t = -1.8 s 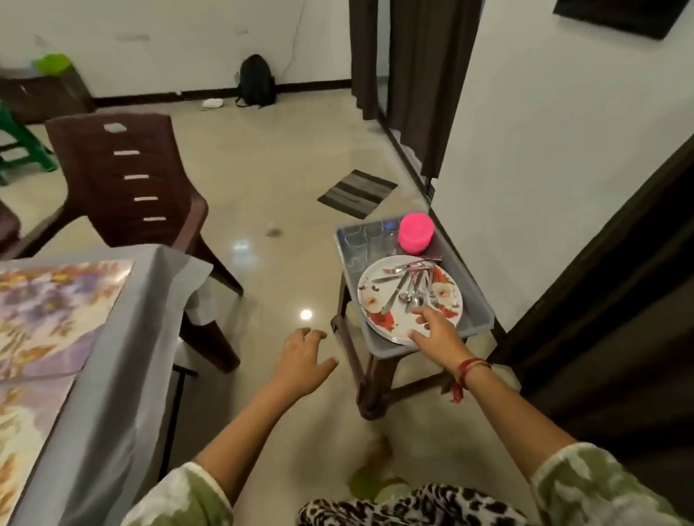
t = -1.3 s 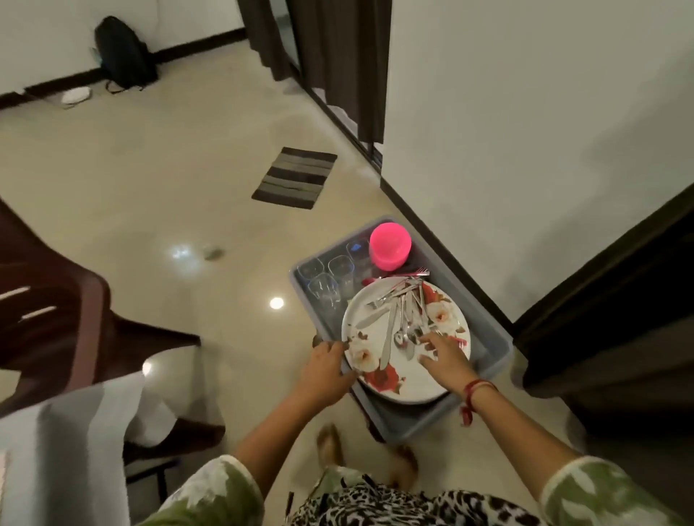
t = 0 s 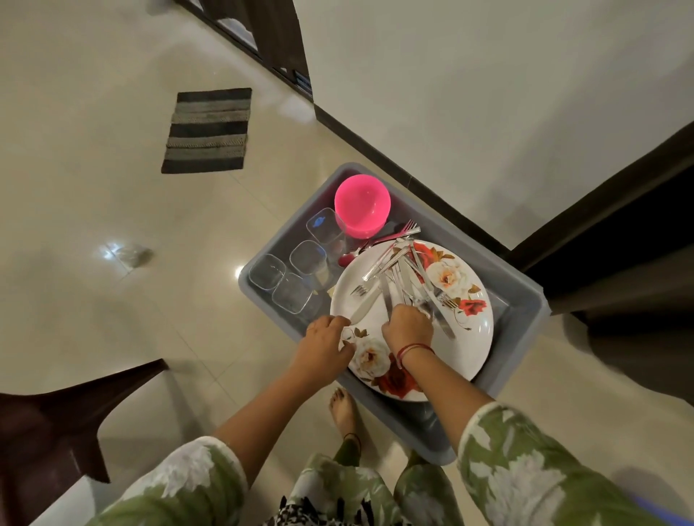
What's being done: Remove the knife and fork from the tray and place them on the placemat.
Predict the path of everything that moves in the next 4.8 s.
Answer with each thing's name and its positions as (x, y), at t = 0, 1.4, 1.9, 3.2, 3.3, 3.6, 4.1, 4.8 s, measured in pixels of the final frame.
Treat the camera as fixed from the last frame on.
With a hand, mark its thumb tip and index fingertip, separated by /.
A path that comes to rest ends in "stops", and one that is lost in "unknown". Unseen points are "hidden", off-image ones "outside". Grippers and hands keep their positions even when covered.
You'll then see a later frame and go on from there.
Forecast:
left hand: (354, 340)/(350, 317) (349, 299)/(356, 300) (354, 306)/(359, 305) (338, 315)/(347, 320) (336, 315)/(344, 319) (333, 312)/(337, 319) (353, 315)/(354, 320) (350, 309)/(356, 307)
right hand: (392, 319)/(396, 320) (440, 312)/(442, 305) (441, 316)/(440, 295) (381, 309)/(384, 310) (385, 310)/(387, 313) (375, 300)/(401, 292) (401, 336)/(398, 340) (418, 289)/(411, 290)

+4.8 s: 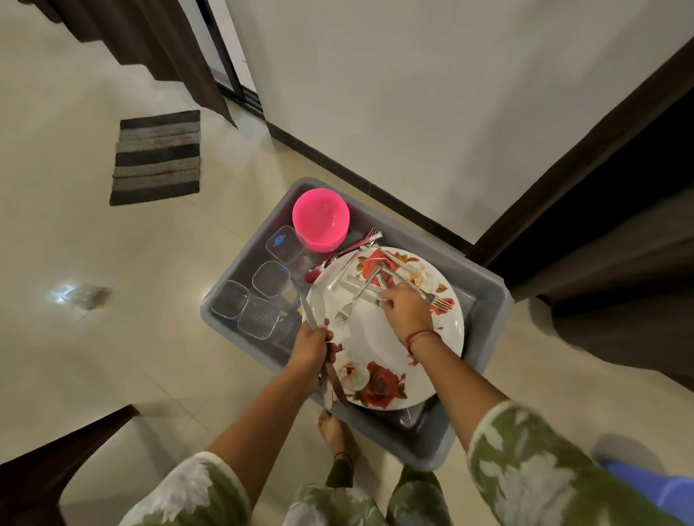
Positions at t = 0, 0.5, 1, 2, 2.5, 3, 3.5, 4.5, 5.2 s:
steel table knife: hidden hidden hidden (438, 300) (331, 479) outside outside outside outside
left hand: (321, 327)/(326, 323) (313, 334)/(319, 332) (309, 340)/(314, 334) (325, 375)/(334, 367) (247, 424)/(262, 429) outside outside outside outside
right hand: (386, 297)/(380, 298) (388, 297)/(389, 295) (382, 297)/(382, 289) (429, 287)/(429, 297) (332, 397)/(322, 414) outside outside outside outside

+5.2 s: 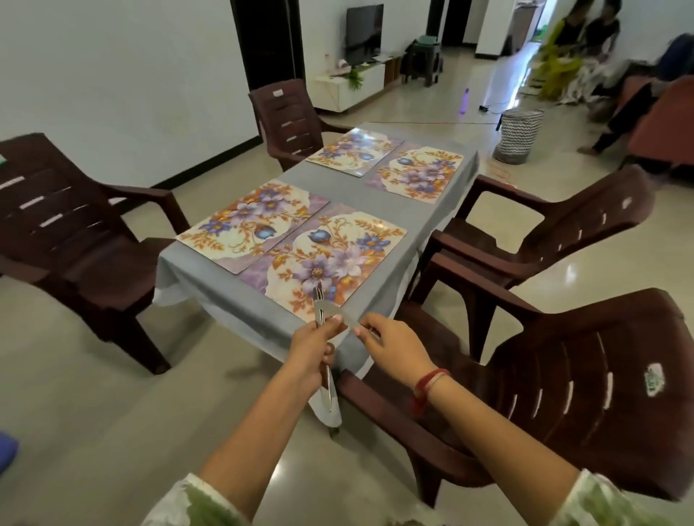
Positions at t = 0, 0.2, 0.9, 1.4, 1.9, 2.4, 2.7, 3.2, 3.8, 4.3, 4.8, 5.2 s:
steel table knife: (344, 319) (350, 316) (430, 281) (412, 222) (379, 225) (368, 225) (366, 225) (366, 222) (373, 224) stops
steel table knife: hidden hidden hidden hidden hidden hidden hidden hidden (384, 267) (456, 273) (587, 259) outside
steel table knife: hidden hidden hidden hidden hidden hidden hidden hidden hidden (459, 294) (568, 268) hidden
steel table knife: hidden hidden hidden hidden hidden hidden hidden hidden hidden (450, 302) (558, 274) (641, 237)
left hand: (341, 319)/(340, 323) (362, 324)/(356, 325) (441, 276)/(440, 281) (379, 251)/(393, 246) (336, 236)/(342, 229) (328, 237)/(336, 232) (329, 237)/(337, 234) (330, 238)/(338, 234) (380, 250)/(381, 247) (452, 265)/(448, 265) (562, 235)/(577, 240) (641, 213)/(656, 216)
right hand: (356, 326)/(364, 335) (367, 337)/(366, 335) (461, 284)/(465, 292) (432, 227)/(432, 232) (394, 225)/(390, 231) (377, 223)/(376, 223) (377, 222)/(376, 224) (377, 220)/(376, 217) (392, 267)/(391, 250) (476, 281)/(470, 263) (626, 274)/(603, 257) outside

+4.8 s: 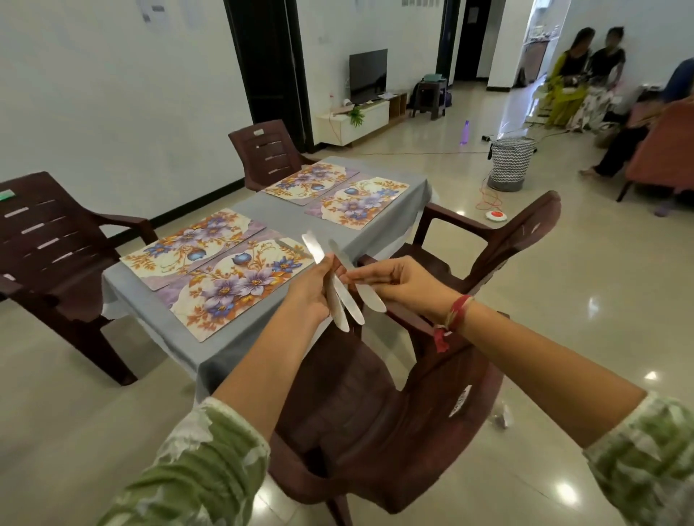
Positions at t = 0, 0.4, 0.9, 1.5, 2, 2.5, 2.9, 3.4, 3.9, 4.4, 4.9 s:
steel table knife: (356, 278) (511, 193) (532, 164) (539, 136) (493, 144) (438, 156) (387, 175) (382, 185) stops
steel table knife: (339, 286) hidden hidden hidden hidden hidden hidden hidden hidden (398, 136) (373, 114)
steel table knife: (330, 291) (448, 260) (497, 191) (516, 143) (481, 149) (432, 162) (403, 172) (396, 173) (399, 165) (392, 148) (372, 131)
left hand: (337, 257)/(344, 261) (451, 238)/(460, 241) (510, 173)/(503, 176) (519, 131)/(521, 132) (480, 136)/(477, 141) (426, 151)/(426, 155) (393, 168)/(396, 165) (387, 171)/(388, 167) (391, 162)/(391, 159) (384, 142)/(384, 142) (365, 124)/(363, 126)
right hand: (369, 291)/(347, 275) (505, 190)/(502, 190) (526, 150)/(519, 157) (532, 129)/(525, 136) (491, 143)/(493, 143) (436, 152)/(437, 150) (385, 173)/(387, 168) (379, 181)/(382, 178) (385, 158)/(389, 160) (397, 145)/(396, 144) (372, 124)/(373, 124)

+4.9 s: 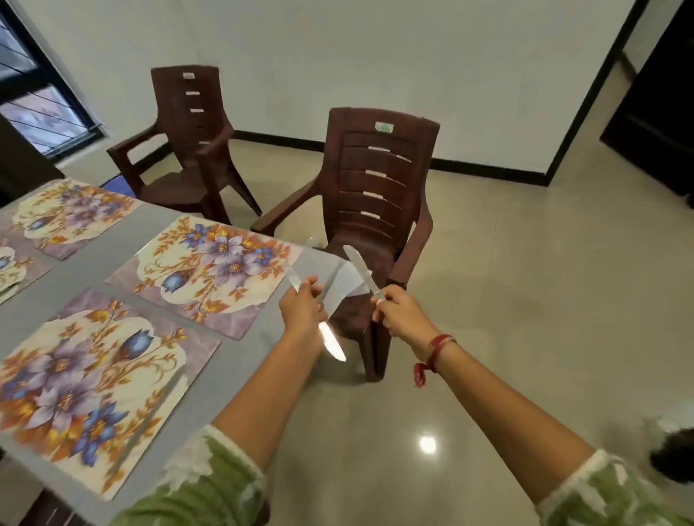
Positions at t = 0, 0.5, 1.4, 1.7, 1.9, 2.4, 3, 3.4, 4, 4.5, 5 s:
steel table knife: (371, 284) (332, 228) (229, 192) (193, 212) (168, 225) (159, 251) stops
steel table knife: (314, 311) (301, 248) (221, 205) (194, 251) (179, 271) (159, 293) (167, 289) (211, 232) (340, 145) (415, 81) (384, 53)
left hand: (306, 282)/(316, 278) (311, 217)/(314, 231) (218, 190)/(224, 195) (181, 241)/(188, 238) (159, 262)/(165, 254) (138, 286)/(147, 277) (142, 282)/(154, 273) (184, 230)/(189, 219) (329, 144)/(327, 134) (409, 91)/(407, 89) (382, 59)/(381, 60)
right hand: (380, 298)/(372, 303) (347, 229)/(338, 232) (255, 167)/(254, 164) (221, 195)/(220, 188) (195, 209)/(193, 204) (175, 232)/(172, 225) (174, 223)/(178, 217) (207, 218)/(216, 221) (355, 152)/(357, 149) (421, 71)/(419, 68) (385, 48)/(382, 45)

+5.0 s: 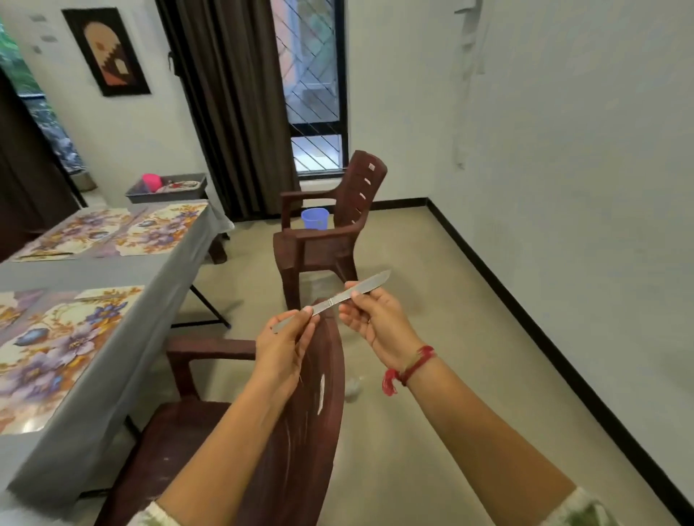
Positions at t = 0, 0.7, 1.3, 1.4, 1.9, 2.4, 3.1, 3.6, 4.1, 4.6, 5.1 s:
steel table knife: (331, 302) (293, 226) (218, 227) (205, 232) (152, 235) (145, 228) (176, 223) (174, 224) (176, 209) stops
left hand: (309, 310)/(304, 310) (296, 223)/(295, 227) (226, 207)/(231, 214) (212, 207)/(217, 215) (154, 209)/(157, 211) (143, 205)/(145, 199) (152, 208)/(153, 209) (150, 207)/(152, 209) (159, 195)/(160, 196) (193, 187)/(195, 184) (279, 164)/(281, 163)
right hand: (351, 294)/(344, 286) (299, 204)/(292, 205) (236, 208)/(233, 212) (222, 211)/(219, 216) (163, 211)/(159, 212) (161, 206)/(158, 208) (174, 205)/(177, 210) (171, 203)/(173, 208) (182, 196)/(179, 195) (207, 184)/(203, 185) (296, 153)/(293, 153)

